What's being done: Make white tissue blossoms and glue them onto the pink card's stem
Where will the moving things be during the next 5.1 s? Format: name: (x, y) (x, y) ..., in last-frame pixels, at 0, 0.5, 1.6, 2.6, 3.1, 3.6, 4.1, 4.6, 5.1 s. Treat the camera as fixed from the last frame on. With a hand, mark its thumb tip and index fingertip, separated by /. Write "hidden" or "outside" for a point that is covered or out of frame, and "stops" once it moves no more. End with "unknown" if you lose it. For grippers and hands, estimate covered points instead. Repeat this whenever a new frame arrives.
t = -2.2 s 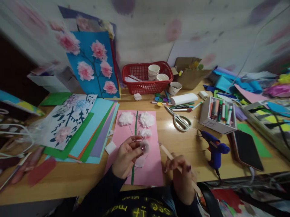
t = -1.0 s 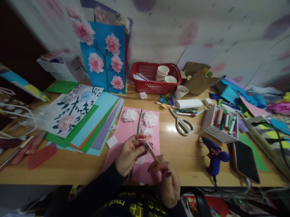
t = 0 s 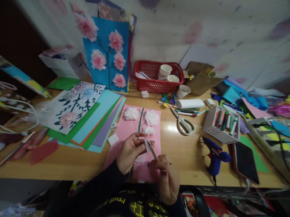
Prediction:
wooden craft stick: (160, 167) (161, 169) (177, 165) (174, 160) (175, 146) (167, 144) (166, 142) (161, 140) (161, 133)
thin white tissue piece: (148, 145) (147, 147) (150, 152) (149, 154) (143, 138) (149, 135) (151, 133) (149, 133) hidden
left hand: (153, 143)/(144, 135) (148, 143)/(142, 135) (151, 150)/(148, 135) (150, 159)/(148, 135) (142, 140)/(140, 127) (145, 134)/(145, 121) (144, 134)/(147, 121) (139, 139)/(145, 134) (139, 153)/(139, 152)
right hand: (162, 171)/(151, 171) (163, 171)/(152, 174) (186, 152)/(171, 173) (181, 148)/(169, 166) (173, 133)/(170, 151) (162, 135)/(161, 133) (158, 136)/(156, 132) (155, 133)/(152, 129) (158, 126)/(152, 123)

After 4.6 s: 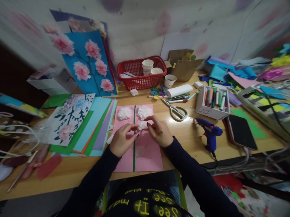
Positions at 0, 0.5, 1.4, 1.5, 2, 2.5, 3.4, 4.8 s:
wooden craft stick: (155, 130) (152, 124) (175, 149) (175, 150) (176, 150) (178, 148) (173, 151) (157, 126)
thin white tissue piece: (140, 151) (140, 150) (144, 147) (145, 144) (151, 144) (151, 142) (151, 143) (147, 143)
left hand: (135, 134)/(139, 128) (138, 147)/(138, 146) (143, 145)/(140, 135) (145, 143)/(141, 132) (152, 144)/(148, 132) (150, 144)/(146, 130) (151, 144)/(146, 131) (145, 144)/(145, 142)
right hand: (148, 125)/(144, 122) (149, 118)/(143, 116) (177, 138)/(168, 149) (173, 138)/(167, 141) (171, 141)/(167, 134) (174, 139)/(172, 135) (170, 141)/(167, 136) (154, 124)/(150, 119)

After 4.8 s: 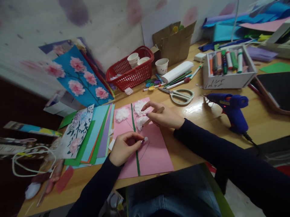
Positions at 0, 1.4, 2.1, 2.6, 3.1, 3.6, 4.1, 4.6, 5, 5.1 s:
wooden craft stick: (153, 118) (148, 119) (156, 118) (172, 132) (155, 164) (156, 160) (167, 152) (172, 157) (163, 170) (163, 178)
stack of white tissue squares: (112, 145) (112, 145) (112, 145) (113, 144) (138, 159) (139, 153) (138, 160) (142, 161) (138, 159) (137, 160)
left hand: (144, 141)/(144, 140) (131, 134)/(135, 130) (131, 160)/(137, 156) (111, 145)/(110, 147) (137, 157)/(132, 151) (141, 159)/(137, 151) (139, 157)/(139, 151) (136, 159)/(136, 162) (132, 159)/(126, 164) (135, 159)/(126, 161)
right hand: (150, 117)/(143, 112) (146, 118)/(138, 113) (147, 116)/(144, 112) (167, 127)/(162, 126) (141, 163)/(145, 167) (142, 159)/(150, 162) (153, 149)/(161, 152) (164, 145)/(151, 135) (150, 163)/(148, 157) (148, 165)/(144, 156)

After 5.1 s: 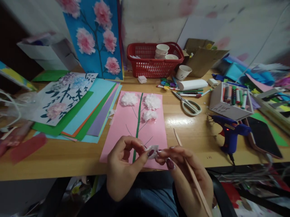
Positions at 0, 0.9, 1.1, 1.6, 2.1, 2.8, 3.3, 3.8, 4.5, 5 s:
wooden craft stick: (193, 176) (190, 176) (188, 172) (180, 164) (179, 159) (182, 153) (178, 151) (176, 152) (177, 158) (176, 153)
stack of white tissue squares: (153, 151) (145, 154) (145, 154) (144, 156) (144, 154) (138, 153) (137, 154) (138, 154) (150, 148) (123, 132)
left hand: (148, 149)/(141, 148) (153, 161)/(145, 150) (154, 161)/(145, 149) (154, 161)/(144, 149) (152, 159)/(140, 149) (144, 156)/(129, 153) (141, 153)/(134, 157) (149, 157)/(135, 162) (142, 146)/(140, 141) (149, 146)/(149, 145)
right hand: (167, 160)/(171, 150) (166, 162)/(160, 140) (166, 161)/(160, 139) (163, 164)/(157, 141) (196, 161)/(161, 139) (223, 164)/(156, 136) (215, 154)/(155, 132) (168, 156)/(163, 137) (159, 151)/(164, 153) (158, 148)/(164, 150)

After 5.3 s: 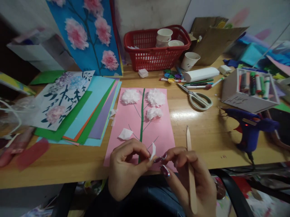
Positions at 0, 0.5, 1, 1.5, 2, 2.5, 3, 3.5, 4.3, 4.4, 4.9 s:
wooden craft stick: (191, 170) (189, 174) (185, 165) (186, 169) (188, 168) (192, 168) (191, 166) (191, 166) (180, 163) (178, 160) (177, 159)
white tissue square: (153, 151) (158, 165) (157, 155) (157, 154) (160, 152) (164, 152) (164, 153) (164, 153) (157, 150) (157, 149) (152, 150)
left hand: (151, 154)/(148, 161) (160, 165)/(152, 174) (152, 157)/(155, 157) (163, 164)/(158, 159) (161, 162)/(161, 158) (152, 159)/(170, 152) (151, 158)/(170, 152) (151, 158)/(171, 151) (154, 154)/(160, 148) (152, 150)/(160, 147) (145, 141)/(150, 142)
right hand: (166, 165)/(177, 168) (164, 166)/(175, 176) (164, 160)/(172, 165) (164, 163)/(174, 170) (166, 159)/(179, 168) (169, 158)/(181, 165) (170, 157)/(181, 165) (170, 156)/(181, 164) (160, 160)/(171, 167) (160, 159)/(170, 165) (160, 158)/(169, 163)

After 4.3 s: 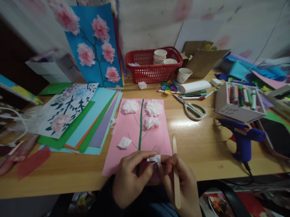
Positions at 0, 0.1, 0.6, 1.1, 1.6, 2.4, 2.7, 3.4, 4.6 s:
wooden craft stick: (176, 172) (174, 169) (173, 168) (181, 167) (186, 176) (174, 167) (175, 165) (195, 162) (194, 183)
white tissue square: (155, 159) (154, 158) (149, 158) (158, 163) (163, 153) stops
thin white tissue piece: hidden hidden hidden (145, 154) (148, 152) (147, 156) (146, 156) (144, 151) (155, 158)
left hand: (152, 163)/(157, 156) (149, 159)/(157, 155) (143, 150)/(147, 151) (141, 148)/(142, 153) (142, 151)/(145, 153) (141, 151)/(143, 151) (141, 150)/(141, 150) (140, 149)/(138, 151) (154, 157)/(149, 144)
right hand: (157, 170)/(168, 177) (157, 168)/(166, 174) (157, 167)/(165, 172) (166, 164)/(174, 171) (165, 168)/(175, 181) (156, 161)/(166, 168) (158, 159)/(168, 166) (174, 155)/(185, 161) (173, 175)/(179, 183)

